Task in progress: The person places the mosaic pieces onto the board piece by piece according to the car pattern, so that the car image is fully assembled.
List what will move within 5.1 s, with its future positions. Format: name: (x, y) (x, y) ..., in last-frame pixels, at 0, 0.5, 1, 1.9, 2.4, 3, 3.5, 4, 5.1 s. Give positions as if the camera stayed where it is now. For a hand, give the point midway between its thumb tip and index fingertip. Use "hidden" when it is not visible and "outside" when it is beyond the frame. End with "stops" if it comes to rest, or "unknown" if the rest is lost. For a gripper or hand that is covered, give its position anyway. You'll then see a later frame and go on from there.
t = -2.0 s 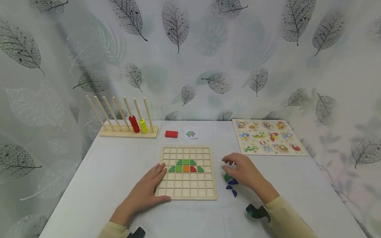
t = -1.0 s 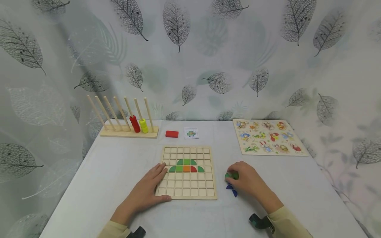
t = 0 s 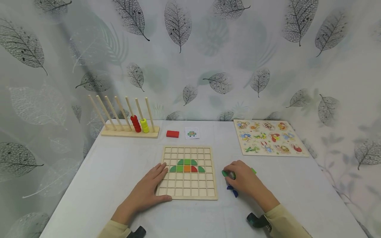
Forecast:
dark green quarter-circle mosaic piece: (224, 173) (224, 173) (224, 171) (216, 168) (212, 167) (207, 167) (201, 167) (196, 167) (184, 168)
right hand: (227, 175) (226, 175) (225, 173) (217, 170) (213, 170) (209, 170) (202, 169) (197, 170) (185, 171)

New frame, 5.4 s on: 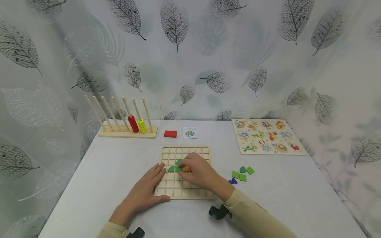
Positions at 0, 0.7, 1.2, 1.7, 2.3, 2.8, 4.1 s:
dark green quarter-circle mosaic piece: (178, 169) (173, 171) (171, 174) stops
right hand: (180, 172) (173, 173) (171, 176) (171, 176) (171, 177) (172, 177) (189, 166)

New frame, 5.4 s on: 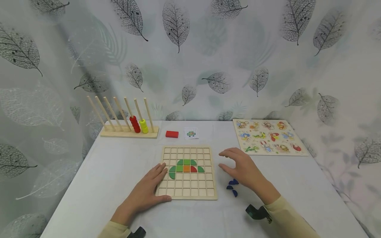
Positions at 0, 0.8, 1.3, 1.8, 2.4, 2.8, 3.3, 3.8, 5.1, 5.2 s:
light green square mosaic piece: (236, 174) (236, 174) (236, 174) (236, 174) (236, 174) (236, 174) (235, 174) (235, 172) (227, 168) (226, 168)
right hand: (221, 161) (234, 163) (238, 168) (240, 172) (239, 175) (239, 176) (237, 175) (238, 174) (229, 169) (228, 169)

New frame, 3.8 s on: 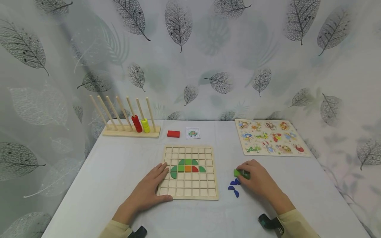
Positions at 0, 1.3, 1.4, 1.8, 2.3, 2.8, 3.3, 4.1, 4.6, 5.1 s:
light green square mosaic piece: (237, 173) (228, 168) (228, 168) (223, 167) (215, 167) (210, 168) (203, 169) (193, 169) (187, 169) (184, 170)
right hand: (239, 174) (231, 170) (230, 169) (224, 170) (217, 169) (212, 170) (205, 171) (194, 171) (189, 171) (185, 171)

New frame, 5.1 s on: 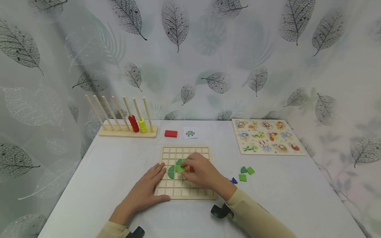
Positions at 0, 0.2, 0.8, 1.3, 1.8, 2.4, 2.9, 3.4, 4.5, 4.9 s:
right hand: (183, 171) (182, 172) (180, 175) (179, 176) (179, 176) (179, 176) (180, 176) (181, 173) (203, 166) (211, 165)

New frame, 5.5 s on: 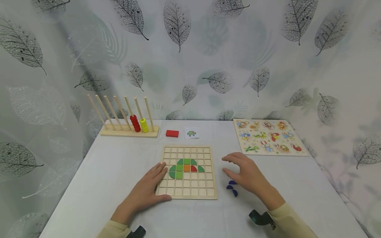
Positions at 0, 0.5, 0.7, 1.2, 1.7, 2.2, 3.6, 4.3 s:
right hand: (224, 166) (231, 167) (235, 168) (242, 170) (245, 176) stops

